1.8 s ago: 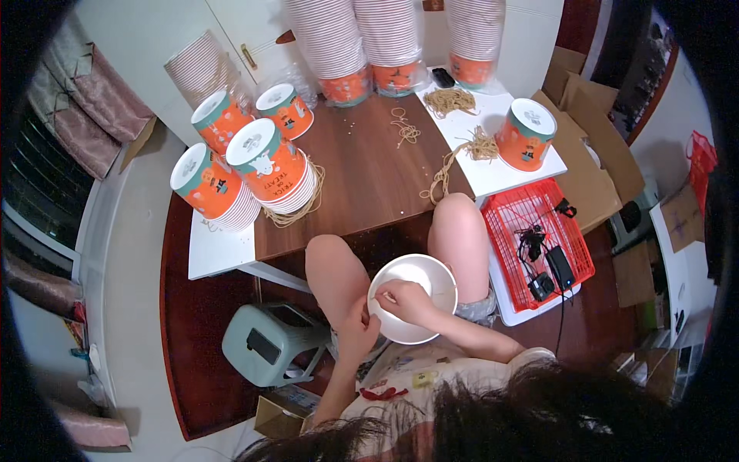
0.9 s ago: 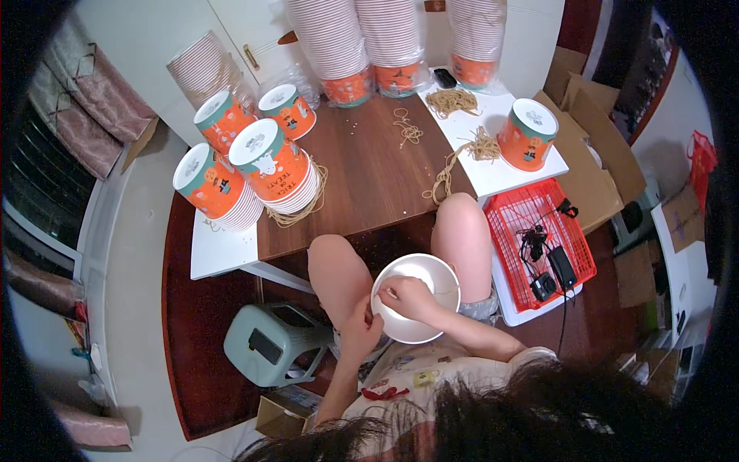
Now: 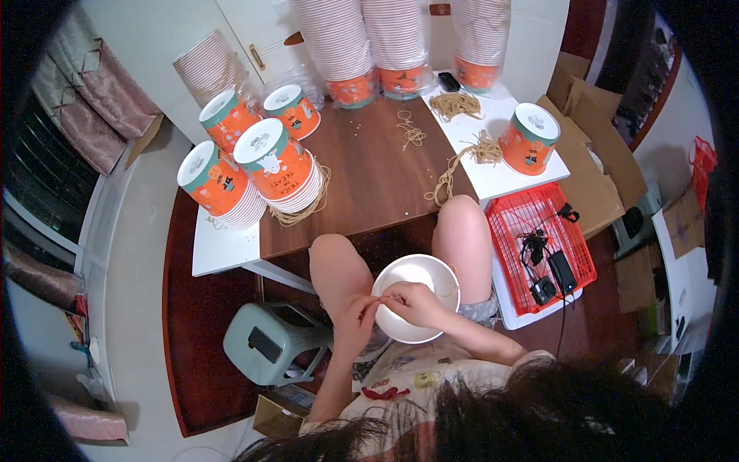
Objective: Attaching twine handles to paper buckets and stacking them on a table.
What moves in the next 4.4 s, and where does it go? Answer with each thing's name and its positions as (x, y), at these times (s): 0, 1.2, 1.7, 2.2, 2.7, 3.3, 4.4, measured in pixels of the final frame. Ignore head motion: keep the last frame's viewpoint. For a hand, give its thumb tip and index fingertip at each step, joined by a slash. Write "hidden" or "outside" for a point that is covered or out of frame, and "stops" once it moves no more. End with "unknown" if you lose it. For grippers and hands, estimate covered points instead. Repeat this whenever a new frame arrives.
piece of tan twine: (381, 300) (377, 296) (376, 296) (372, 294) (383, 284) (379, 280) (376, 291)
left hand: (376, 304)/(375, 296) (363, 301)/(363, 294) (367, 299)/(368, 291) (345, 293)/(346, 292) (377, 282)/(382, 281) (374, 285)/(375, 284) (368, 288)/(364, 286)
right hand: (384, 301)/(384, 298) (381, 297)/(383, 293) (381, 296)/(383, 294) (391, 302)/(390, 289) (395, 284)/(388, 282) (391, 287)/(389, 284) (379, 294)/(380, 290)

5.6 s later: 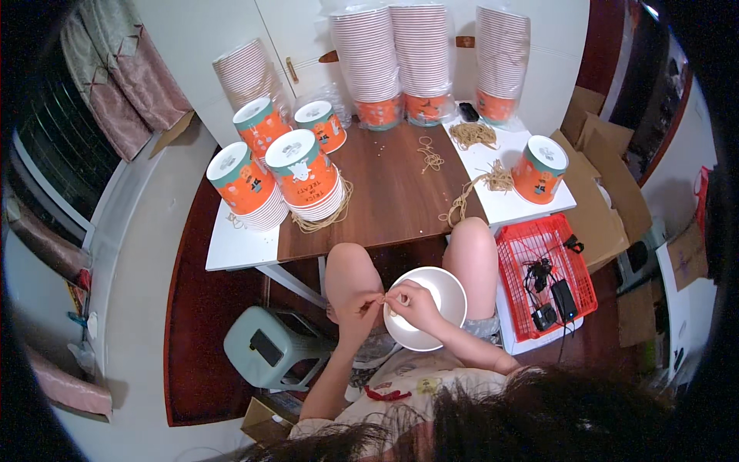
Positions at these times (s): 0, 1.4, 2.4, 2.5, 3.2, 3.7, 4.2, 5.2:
piece of tan twine: (386, 300) (387, 300) (388, 301) (389, 301) (388, 307) (387, 311) (390, 344) (392, 346)
left hand: (381, 300)/(380, 294) (379, 301)/(384, 302) (385, 303)/(384, 301) (384, 304)/(383, 302) (382, 299)/(382, 298) (379, 295)/(376, 291) (390, 357)/(397, 360) (398, 357)/(403, 361)
right hand: (388, 300)/(390, 297) (392, 303)/(392, 298) (393, 301)/(394, 297) (392, 302)/(394, 299) (392, 310)/(392, 310) (396, 320)/(397, 320) (406, 376)/(396, 371) (409, 379)/(398, 376)

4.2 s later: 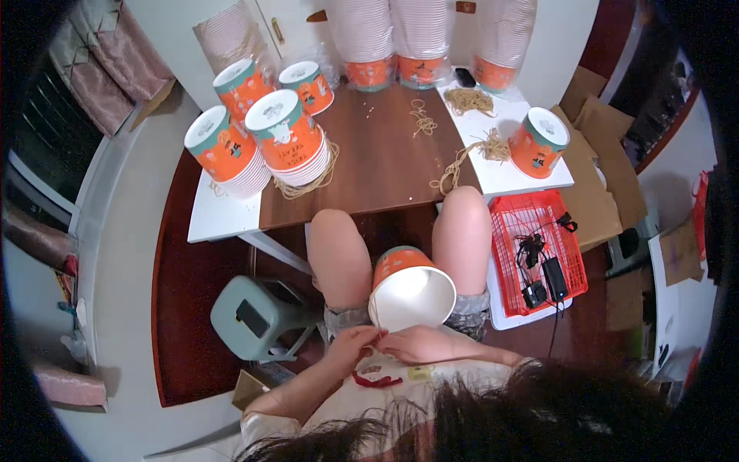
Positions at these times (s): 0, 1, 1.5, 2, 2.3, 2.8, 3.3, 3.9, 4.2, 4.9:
orange Trick or Treat paper bucket: (411, 291) (411, 291) (412, 291) (413, 291) (411, 289) (409, 289) (404, 288) (407, 279) stops
piece of tan twine: (376, 319) (379, 321) (380, 319) (385, 330) (391, 329) (391, 315) (452, 321) (432, 302) (418, 314) (379, 312)
left hand: (377, 332)/(385, 335) (385, 333)/(391, 337) (389, 344)/(397, 350) (400, 359)/(403, 363) (403, 369)/(404, 365) (389, 351)/(385, 348) (376, 261)/(374, 253) (418, 276)/(422, 268) (420, 320)/(421, 311) (367, 325)/(361, 323)
right hand: (393, 354)/(383, 348) (396, 357)/(385, 353) (388, 337)/(381, 335) (380, 321)/(372, 327) (375, 303)/(371, 308) (404, 325)/(397, 337) (465, 342)/(461, 340) (465, 258)/(461, 278) (455, 254)/(450, 272) (400, 319)/(397, 296)

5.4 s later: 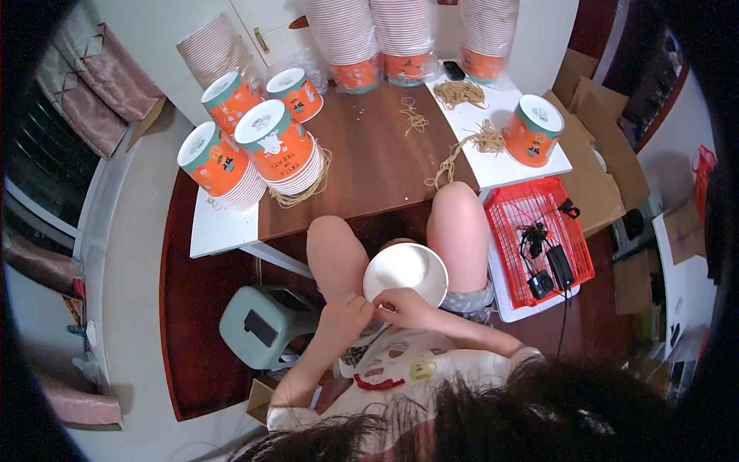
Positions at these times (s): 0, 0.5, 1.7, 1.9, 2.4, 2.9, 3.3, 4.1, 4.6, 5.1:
piece of tan twine: (375, 306) (368, 288) (355, 296) (356, 296) (375, 291) (382, 287) (377, 287) (371, 284) stops
left hand: (365, 315)/(365, 312) (353, 291)/(352, 283) (321, 306)/(320, 306) (308, 311)/(308, 312) (354, 288)/(356, 278) (377, 294)/(377, 290) (366, 290)/(367, 291) (367, 286)/(362, 286) (361, 293)/(356, 287) (357, 291)/(357, 285)
right hand: (378, 311)/(376, 307) (374, 283)/(375, 279) (379, 303)/(376, 285) (380, 302)/(377, 283) (384, 303)/(378, 295) (395, 292)/(382, 289) (385, 291)/(384, 287) (372, 294)/(369, 286) stops

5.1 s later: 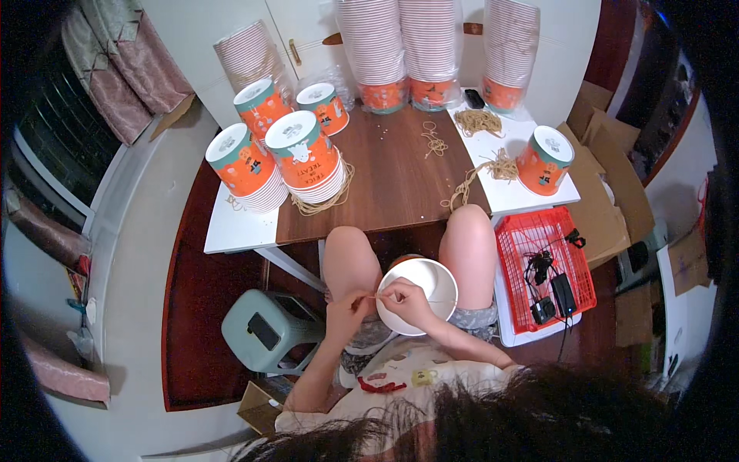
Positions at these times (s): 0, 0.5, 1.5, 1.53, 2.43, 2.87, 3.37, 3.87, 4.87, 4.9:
piece of tan twine: (379, 297) (382, 294) (383, 296) (382, 297) (382, 297) (384, 296) (380, 299) (383, 309) stops
right hand: (383, 299)/(383, 295) (382, 297)/(384, 294) (385, 299)/(385, 294) (385, 299)/(385, 293) (388, 298)/(390, 293) (388, 298)/(390, 295) (385, 302)/(386, 298) (388, 311)/(388, 306) (393, 314)/(393, 310) (393, 315)/(394, 311)

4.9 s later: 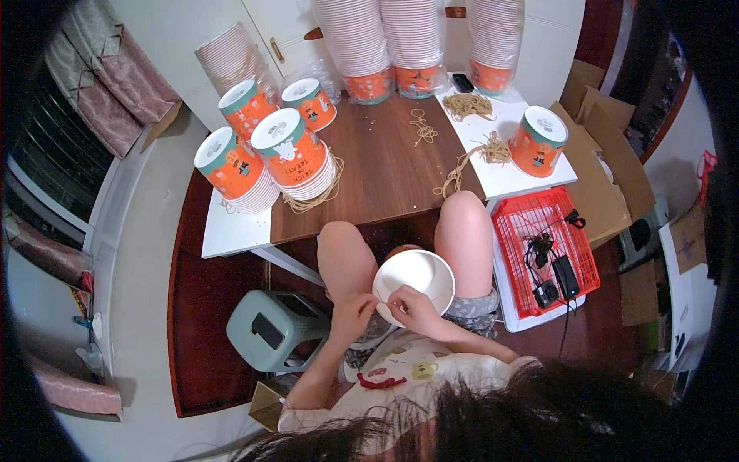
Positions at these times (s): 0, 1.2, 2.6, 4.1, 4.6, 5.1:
orange Trick or Treat paper bucket: (413, 288) (413, 288) (413, 290) (282, 112) (275, 114) (284, 138)
piece of tan twine: (385, 304) (382, 325) (397, 341) (339, 171) (317, 153) (329, 172)
left hand: (373, 303)/(373, 298) (379, 331)/(382, 331) (379, 316)/(370, 314) (246, 161)/(244, 159) (253, 150)/(251, 151) (268, 155)/(257, 143)
right hand: (391, 308)/(391, 304) (394, 350)/(394, 345) (418, 375)/(414, 373) (336, 239)/(321, 223) (316, 192)/(300, 179) (325, 209)/(312, 201)

